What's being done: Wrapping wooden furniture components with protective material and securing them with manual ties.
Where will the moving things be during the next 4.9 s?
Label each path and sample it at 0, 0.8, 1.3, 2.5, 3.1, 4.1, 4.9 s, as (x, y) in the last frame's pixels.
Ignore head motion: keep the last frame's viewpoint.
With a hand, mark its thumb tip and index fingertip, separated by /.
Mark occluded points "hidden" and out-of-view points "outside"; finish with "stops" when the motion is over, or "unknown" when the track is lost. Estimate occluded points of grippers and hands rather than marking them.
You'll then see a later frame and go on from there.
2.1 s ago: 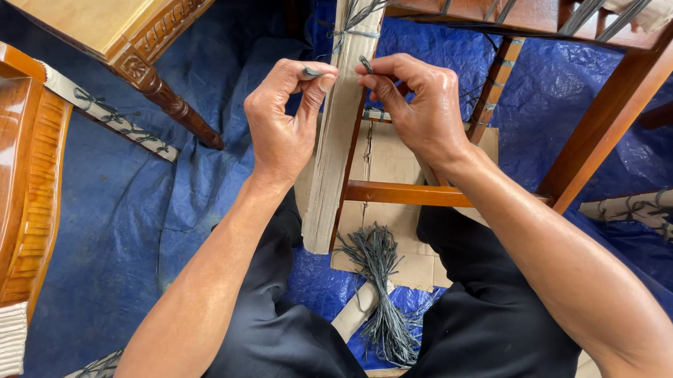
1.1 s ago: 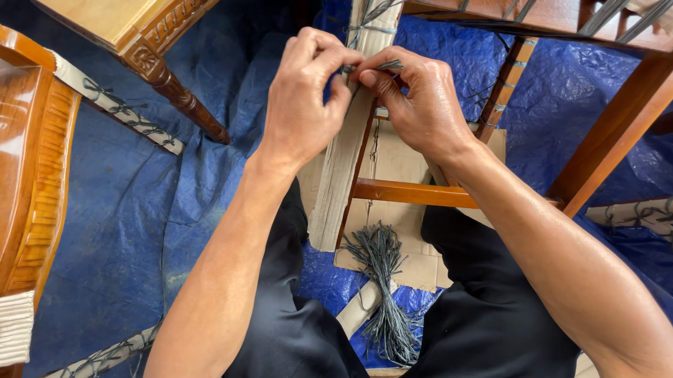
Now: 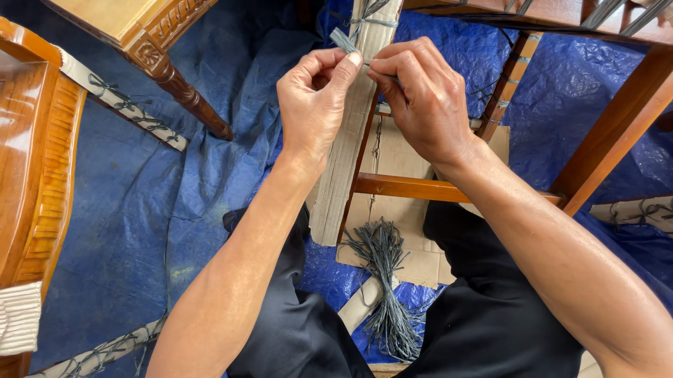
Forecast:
grey plastic raffia tie: (360, 60) (367, 66) (361, 63) (353, 44) (356, 63) (366, 57) (367, 55)
left hand: (357, 61)/(356, 63) (328, 40)/(330, 47) (328, 54)/(332, 66) (346, 63)/(344, 42) (343, 53)/(349, 42) (355, 54)/(348, 51) (356, 54)/(349, 47)
right hand: (371, 72)/(382, 68) (394, 87)/(402, 89) (376, 61)/(384, 61) (355, 49)/(364, 48) (362, 56)/(374, 54) (384, 56)/(379, 46) (377, 57)/(383, 54)

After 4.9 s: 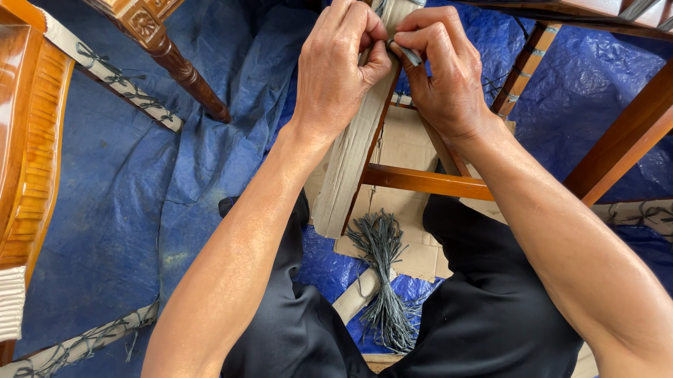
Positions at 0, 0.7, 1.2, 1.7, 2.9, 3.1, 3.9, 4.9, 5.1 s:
grey plastic raffia tie: (391, 44) (390, 39) hidden hidden hidden hidden hidden outside outside
grey plastic raffia tie: hidden hidden hidden hidden (378, 238) (374, 250) (329, 299) (399, 67) (327, 24)
bundle of grey raffia ties: (385, 279) (385, 279) (385, 279) (385, 279) (393, 245) (378, 254) (386, 288) (378, 267) (378, 267)
left hand: (379, 43)/(374, 35) (369, 40)/(366, 20) (392, 233)/(391, 231) (361, 213)/(354, 216) (379, 243)/(376, 246) (374, 253)/(372, 254) (313, 307)/(307, 302) (339, 38)/(349, 67) (341, 20)/(358, 26)
right hand: (400, 48)/(409, 44) (430, 49)/(440, 19) (456, 168)/(474, 158) (478, 187)/(493, 174) (405, 265)/(416, 247) (373, 264)/(387, 246) (390, 271)/(397, 259) (412, 63)/(407, 76) (392, 68)/(385, 72)

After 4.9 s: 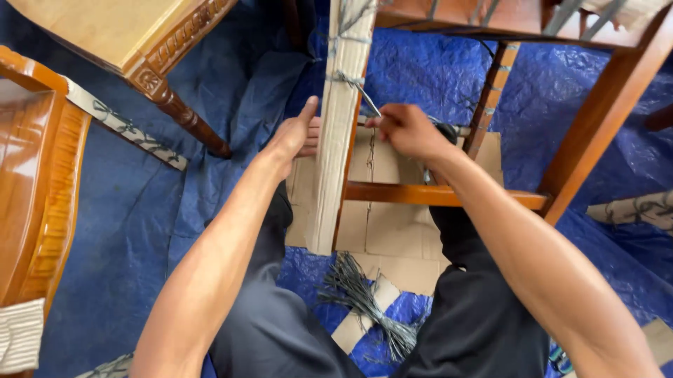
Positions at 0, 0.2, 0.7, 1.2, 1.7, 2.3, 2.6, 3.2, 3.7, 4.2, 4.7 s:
grey plastic raffia tie: (368, 123) (304, 93) (326, 108) (329, 133) (333, 128) (336, 134) (333, 127) (345, 130) (346, 120) stops
left hand: (315, 103)/(327, 124) (315, 89)/(330, 92) (300, 96)/(304, 93) (319, 133)/(316, 120) (345, 151)/(342, 141) (351, 133)/(345, 123) (313, 112)/(332, 103) (343, 112)/(336, 133) (331, 109)/(333, 119) (316, 102)/(318, 118) (316, 112)/(318, 122)
right hand: (378, 119)/(376, 129) (362, 124)/(357, 127) (378, 132)/(382, 130) (360, 138)/(363, 129) (342, 124)/(340, 116) (341, 136)/(337, 130) (340, 128)/(334, 130) (346, 128)/(349, 119) (357, 127)/(363, 127) (366, 126)/(370, 131) (353, 134)/(358, 133)

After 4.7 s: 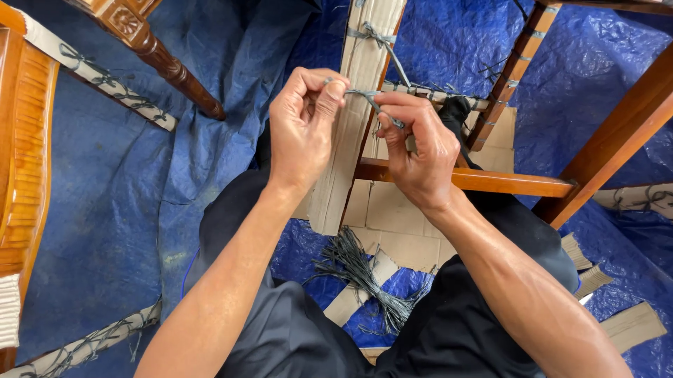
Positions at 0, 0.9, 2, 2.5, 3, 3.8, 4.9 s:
grey plastic raffia tie: (366, 96) (349, 85) (362, 91) (367, 97) (371, 88) stops
left hand: (336, 84)/(336, 95) (359, 97)/(344, 100) (355, 110)/(347, 109) (356, 94)/(357, 83) (358, 93)/(349, 85) (359, 87)/(364, 77) (348, 85)/(350, 79)
right hand: (380, 114)/(385, 113) (360, 80)/(368, 77) (368, 86)/(371, 90) (372, 98)/(375, 96) (370, 95)/(376, 72) (371, 94)/(384, 91) (378, 109)/(393, 94)

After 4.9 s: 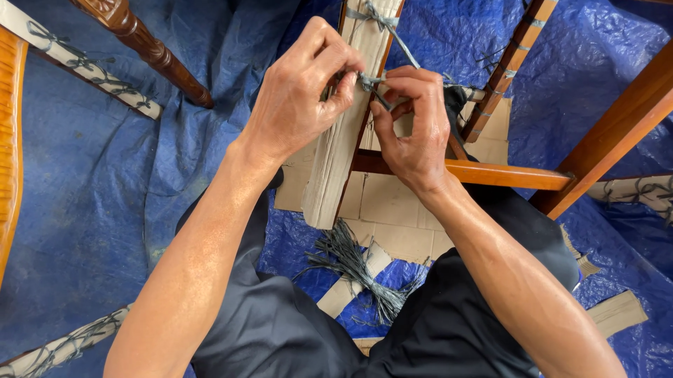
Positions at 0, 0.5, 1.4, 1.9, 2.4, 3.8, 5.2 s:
grey plastic raffia tie: (369, 84) (382, 73) stops
grey plastic raffia tie: hidden hidden hidden (312, 201) (282, 137) (346, 72) (366, 120)
bundle of grey raffia ties: (365, 277) (363, 263) (353, 243) (354, 242) (366, 253) (393, 257) (393, 257)
right hand: (377, 100)/(392, 85) (352, 245)/(361, 233) (345, 245)/(352, 232) (344, 244)/(352, 233) (369, 256)/(371, 248) (392, 107)/(389, 109) (381, 123)/(382, 110)

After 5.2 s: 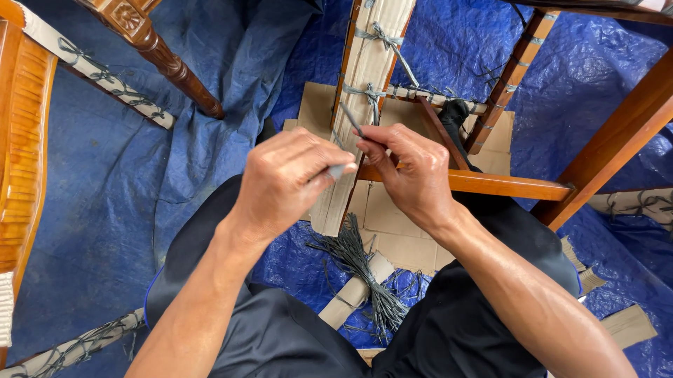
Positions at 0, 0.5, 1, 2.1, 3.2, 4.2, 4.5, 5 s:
grey plastic raffia tie: (347, 142) (364, 143) (358, 153) (344, 128) (356, 137) (370, 130) stops
left hand: (345, 167)/(345, 157) (370, 144)/(361, 132) (355, 142)/(347, 139) (308, 106)/(321, 117) (362, 142)/(357, 135) (354, 140)/(352, 134) (355, 139)/(351, 132) (352, 134)/(348, 128)
right hand: (363, 144)/(363, 131) (362, 156)/(364, 156) (374, 139)/(373, 148) (388, 148)/(391, 143) (360, 143)/(360, 136) (364, 129)/(370, 124) (366, 129)/(371, 123) (367, 137)/(369, 134)

